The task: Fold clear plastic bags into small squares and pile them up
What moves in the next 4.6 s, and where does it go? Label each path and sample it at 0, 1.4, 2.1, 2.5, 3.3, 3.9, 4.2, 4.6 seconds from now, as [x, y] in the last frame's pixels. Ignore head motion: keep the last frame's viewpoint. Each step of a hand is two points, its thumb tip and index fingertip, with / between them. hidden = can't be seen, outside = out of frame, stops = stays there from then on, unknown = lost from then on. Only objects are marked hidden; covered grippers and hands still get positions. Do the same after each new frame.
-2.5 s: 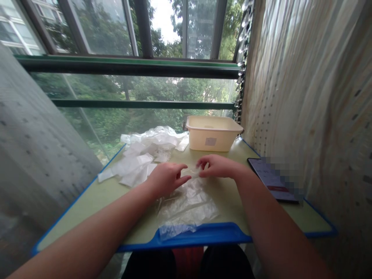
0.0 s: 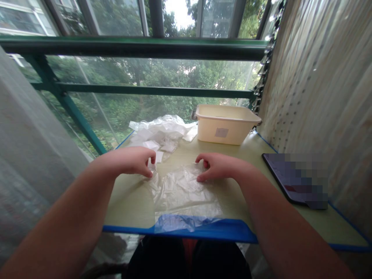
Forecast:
clear plastic bag: [184, 196] [189, 186] [188, 186] [188, 187] [188, 188] [186, 187] [186, 187] [188, 184]
left hand: [152, 175]/[153, 166] [167, 149]/[165, 145] [176, 169]/[177, 166] [182, 173]/[182, 170] [192, 170]/[196, 167] [178, 168]/[172, 169] [176, 170]/[174, 169] [176, 163]/[174, 164]
right hand: [200, 182]/[198, 165] [204, 177]/[200, 156] [202, 177]/[201, 162] [201, 176]/[201, 161] [201, 166]/[204, 160] [206, 175]/[206, 165] [206, 174]/[208, 168] [206, 168]/[209, 165]

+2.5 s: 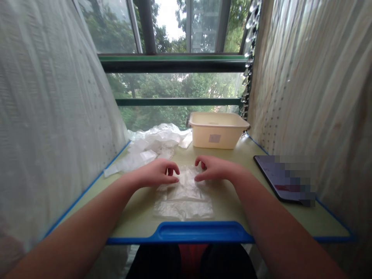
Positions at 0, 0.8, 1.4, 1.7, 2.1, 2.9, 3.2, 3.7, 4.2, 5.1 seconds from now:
clear plastic bag: [184, 193] [184, 194] [183, 193] [183, 193] [184, 190] [188, 186] [188, 185] [188, 184] [188, 182] [182, 191]
left hand: [178, 180]/[178, 176] [187, 176]/[191, 173] [174, 175]/[169, 176] [173, 177]/[170, 176] [172, 171]/[171, 171] [176, 170]/[177, 172] [177, 170]/[176, 172] [178, 171]/[179, 172] [178, 166]/[178, 169] [175, 174]/[175, 178]
right hand: [196, 181]/[196, 167] [196, 171]/[199, 165] [201, 180]/[201, 170] [201, 179]/[204, 173] [201, 173]/[203, 170] [200, 170]/[203, 166] [198, 170]/[196, 163] [199, 172]/[200, 172] [198, 168]/[195, 161] [195, 178]/[190, 173]

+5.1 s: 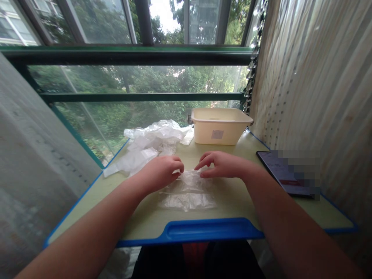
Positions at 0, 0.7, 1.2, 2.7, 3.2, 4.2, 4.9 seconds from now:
clear plastic bag: [188, 189] [186, 191] [188, 186] [193, 183] [193, 188] [187, 184] [187, 184]
left hand: [180, 173]/[180, 176] [185, 166]/[185, 169] [184, 177]/[187, 165] [190, 179]/[189, 174] [187, 182]/[184, 181] [182, 173]/[182, 172] [183, 176]/[183, 170]
right hand: [201, 176]/[195, 171] [204, 183]/[195, 166] [201, 171]/[198, 156] [206, 162]/[204, 165] [207, 169]/[205, 168] [202, 170]/[196, 166] [197, 164]/[195, 167]

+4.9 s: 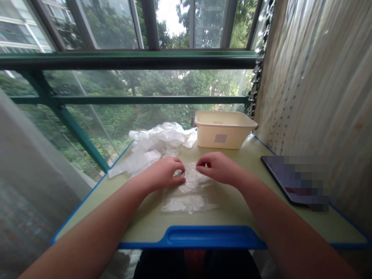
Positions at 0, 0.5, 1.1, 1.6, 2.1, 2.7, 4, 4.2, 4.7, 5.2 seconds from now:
left hand: [185, 180]/[185, 174] [182, 180]/[190, 177] [182, 180]/[190, 177] [182, 180]/[190, 176] [181, 180]/[190, 176] [180, 180]/[190, 176] [180, 181]/[190, 173] [180, 186]/[195, 185] [188, 200]/[195, 194] [190, 195]/[196, 190]
right hand: [199, 169]/[197, 172] [207, 175]/[199, 173] [204, 178]/[203, 172] [200, 179]/[198, 174] [198, 172]/[198, 172] [208, 180]/[204, 174] [197, 187]/[196, 182] [198, 189]/[195, 181] [213, 163]/[214, 164] [208, 162]/[211, 164]

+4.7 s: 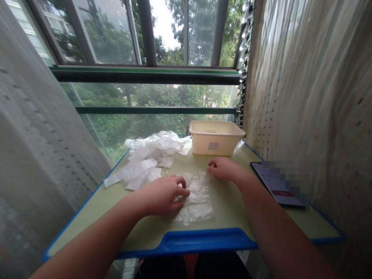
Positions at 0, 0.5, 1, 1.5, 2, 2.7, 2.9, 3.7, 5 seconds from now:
left hand: [184, 205]/[191, 199] [186, 200]/[192, 195] [187, 197]/[192, 191] [187, 198]/[192, 191] [187, 198]/[192, 192] [186, 201]/[193, 192] [185, 207]/[193, 193] [185, 205]/[192, 192] [166, 181]/[171, 174]
right hand: [207, 169]/[208, 170] [203, 169]/[205, 171] [192, 176]/[193, 178] [203, 180]/[196, 177] [203, 181]/[194, 178] [190, 179]/[192, 179] [192, 182]/[192, 182] [195, 183]/[188, 183] [193, 185]/[187, 185]

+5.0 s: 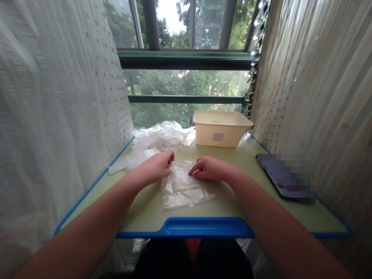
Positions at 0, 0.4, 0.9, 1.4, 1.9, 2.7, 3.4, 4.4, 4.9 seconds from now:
left hand: [169, 170]/[173, 163] [183, 174]/[189, 164] [187, 174]/[192, 166] [189, 179]/[190, 180] [186, 179]/[192, 181] [180, 182]/[187, 184] [179, 182]/[180, 184] [183, 183]/[178, 178] [178, 175]/[177, 177]
right hand: [196, 175]/[189, 175] [196, 176]/[189, 175] [196, 177]/[190, 175] [196, 177]/[189, 176] [191, 164]/[192, 166] [193, 177]/[194, 180] [195, 182]/[192, 181] [198, 179]/[191, 175] [197, 175]/[195, 172]

